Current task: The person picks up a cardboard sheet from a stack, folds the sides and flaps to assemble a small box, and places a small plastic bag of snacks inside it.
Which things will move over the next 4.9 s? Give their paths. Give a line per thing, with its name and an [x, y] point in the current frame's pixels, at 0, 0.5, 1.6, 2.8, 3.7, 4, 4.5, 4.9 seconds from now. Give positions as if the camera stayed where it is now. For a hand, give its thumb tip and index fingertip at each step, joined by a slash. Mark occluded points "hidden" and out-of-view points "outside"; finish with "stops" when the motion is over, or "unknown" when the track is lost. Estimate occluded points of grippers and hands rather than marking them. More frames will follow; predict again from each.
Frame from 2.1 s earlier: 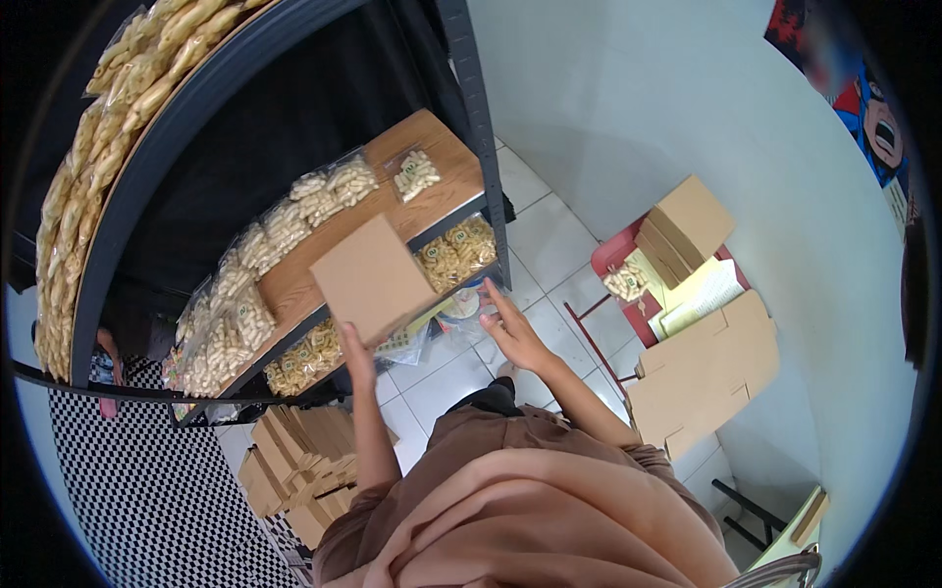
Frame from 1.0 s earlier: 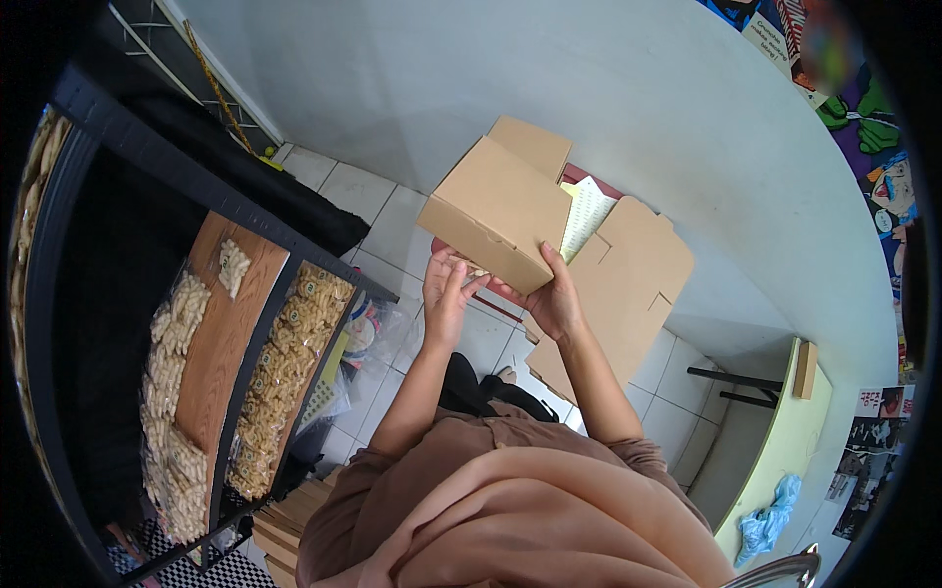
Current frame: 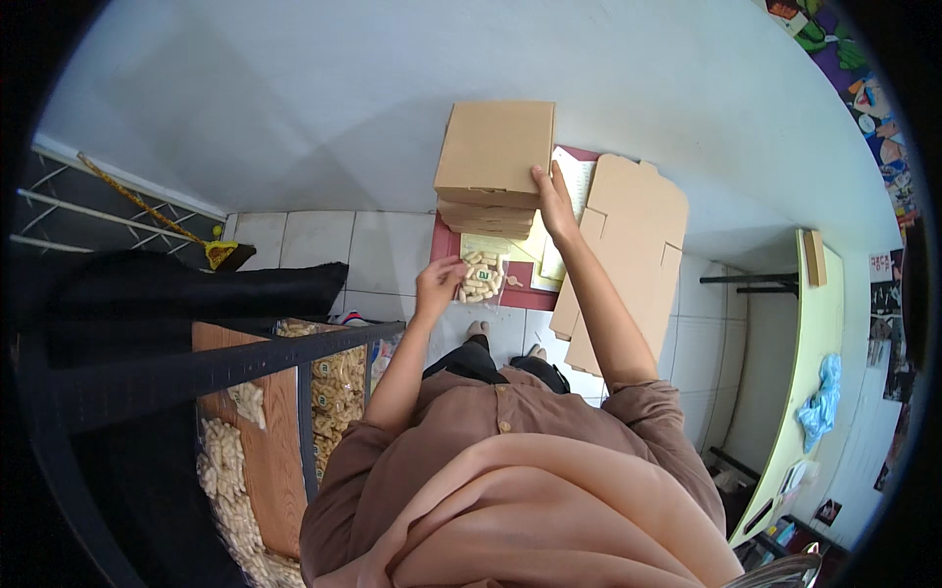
left hand: [460, 269]/[454, 257] [446, 268]/[441, 257] [489, 282]/[487, 267] [552, 288]/[539, 272] [577, 284]/[563, 270] [581, 280]/[571, 265] [582, 282]/[570, 269] [576, 281]/[564, 268]
right hand: [535, 167]/[552, 155] [496, 292]/[516, 286] [554, 309]/[568, 290] [630, 321]/[653, 319] [644, 316]/[654, 320] [647, 305]/[652, 304] [642, 310]/[653, 302] [608, 304]/[645, 286]

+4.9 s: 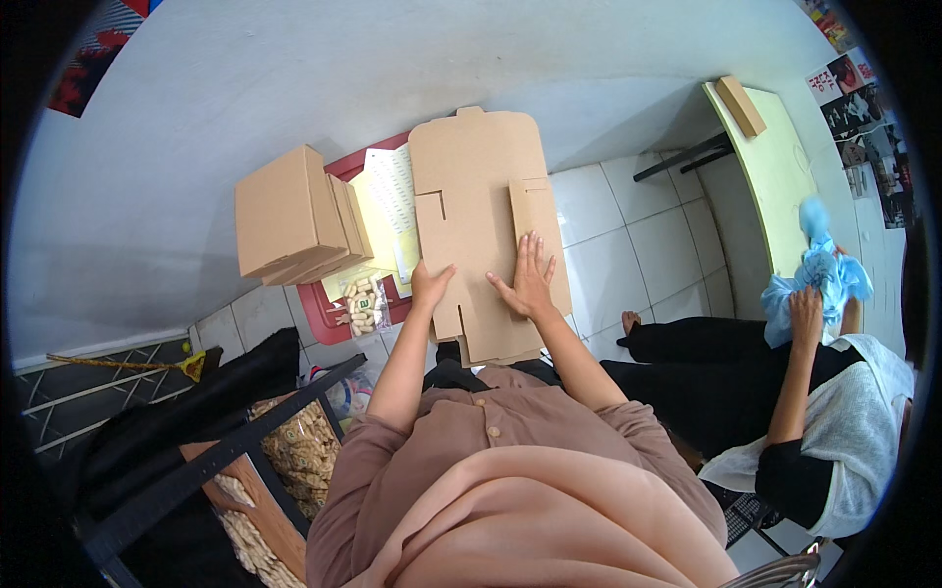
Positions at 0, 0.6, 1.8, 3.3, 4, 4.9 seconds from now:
left hand: [453, 265]/[439, 256] [452, 266]/[443, 257] [503, 294]/[470, 244] [450, 325]/[447, 294] [447, 339]/[450, 296] [445, 324]/[465, 306]
right hand: [490, 276]/[528, 237] [506, 242]/[518, 217] [492, 246]/[510, 214] [532, 329]/[532, 301] [527, 323]/[541, 311] [538, 323]/[528, 302]

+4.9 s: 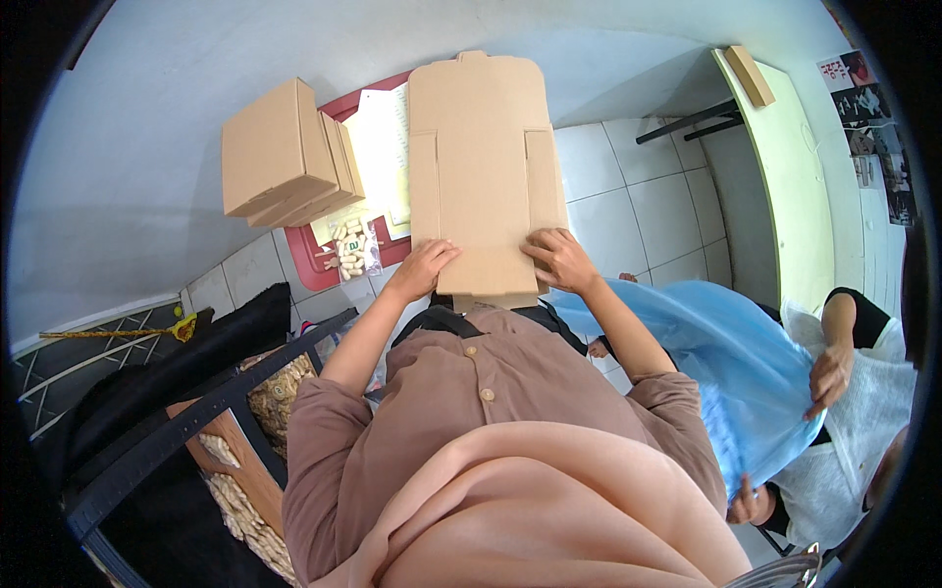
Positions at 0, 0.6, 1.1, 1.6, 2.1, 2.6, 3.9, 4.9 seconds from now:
left hand: [438, 268]/[460, 249] [456, 229]/[425, 206] [450, 227]/[443, 233] [454, 233]/[450, 245] [452, 238]/[430, 228] [447, 247]/[426, 232] [348, 271]/[349, 263] [470, 259]/[476, 230]
right hand: [536, 269]/[527, 246] [514, 222]/[539, 211] [522, 227]/[524, 235] [519, 235]/[521, 246] [510, 257]/[514, 231] [493, 270]/[486, 259] [433, 261]/[430, 252] [522, 255]/[510, 225]

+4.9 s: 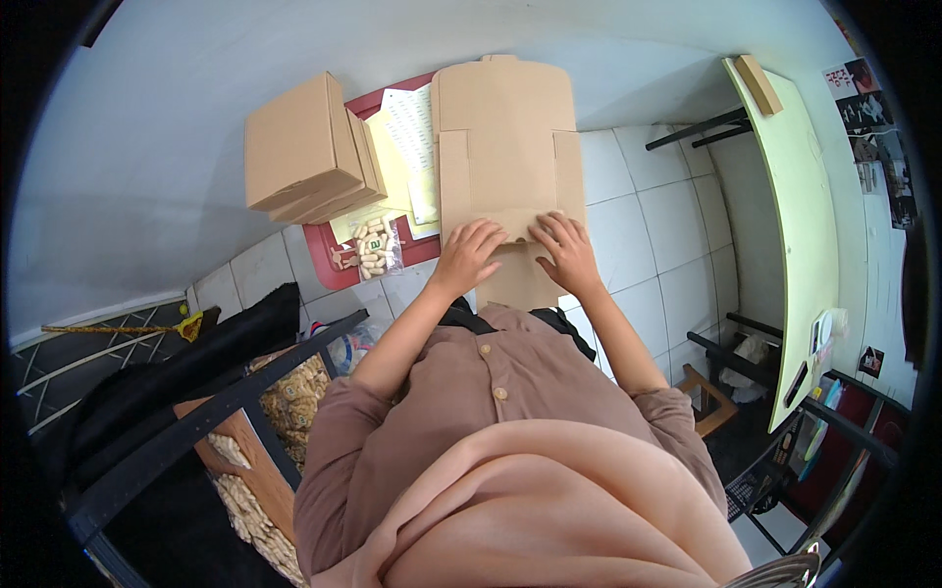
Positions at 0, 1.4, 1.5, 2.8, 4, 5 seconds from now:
left hand: [493, 260]/[501, 231] [439, 252]/[425, 234] [439, 252]/[425, 234] [423, 270]/[437, 251] [441, 239]/[430, 250] [445, 226]/[431, 221]
right hand: [544, 257]/[535, 227] [551, 292]/[553, 282] [548, 296]/[551, 285] [571, 280]/[563, 255] [569, 250]/[568, 248] [562, 229]/[578, 217]

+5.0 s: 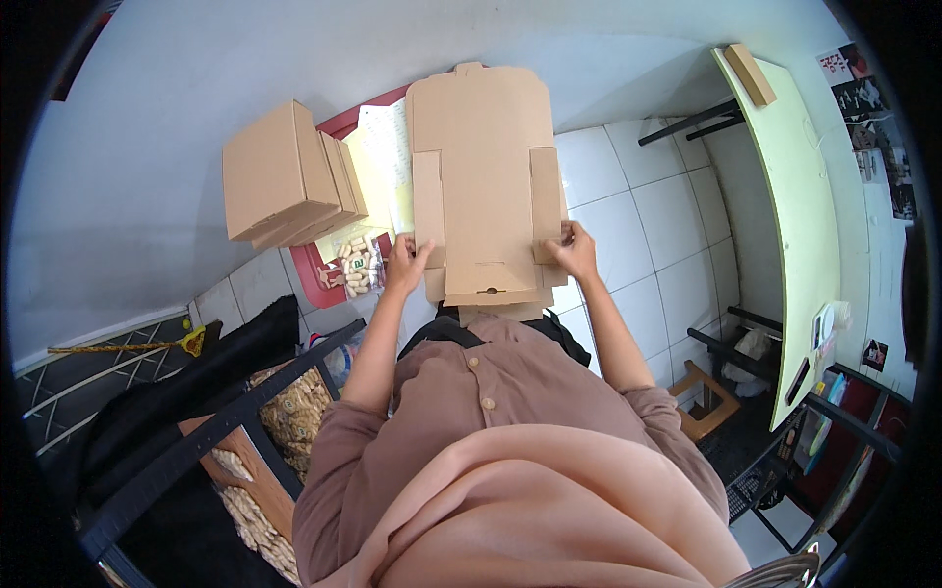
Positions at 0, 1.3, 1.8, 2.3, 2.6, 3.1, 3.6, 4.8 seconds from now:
left hand: [426, 241]/[413, 237] [423, 188]/[414, 156] [443, 234]/[435, 199] [450, 251]/[433, 203] [411, 243]/[379, 222] [430, 282]/[430, 276] [456, 286]/[461, 278] [459, 275]/[445, 240]
right hand: [545, 238]/[563, 224] [535, 216]/[535, 187] unknown

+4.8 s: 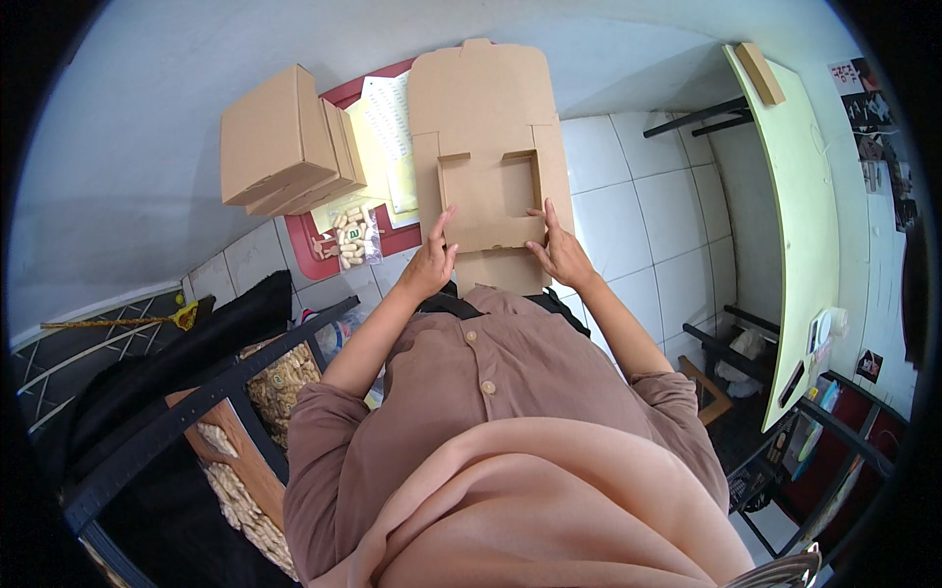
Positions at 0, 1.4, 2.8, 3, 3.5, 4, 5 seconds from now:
left hand: [457, 248]/[444, 211] [480, 257]/[483, 238] [486, 268]/[490, 254] [496, 252]/[487, 227] [455, 168]/[444, 165] [462, 175]/[447, 167] [441, 184]/[429, 170]
right hand: [530, 243]/[538, 203] [526, 249]/[522, 220] [511, 264]/[505, 257] [510, 238]/[516, 219] [525, 167]/[532, 155] [516, 180]/[529, 163] [531, 150]/[566, 141]

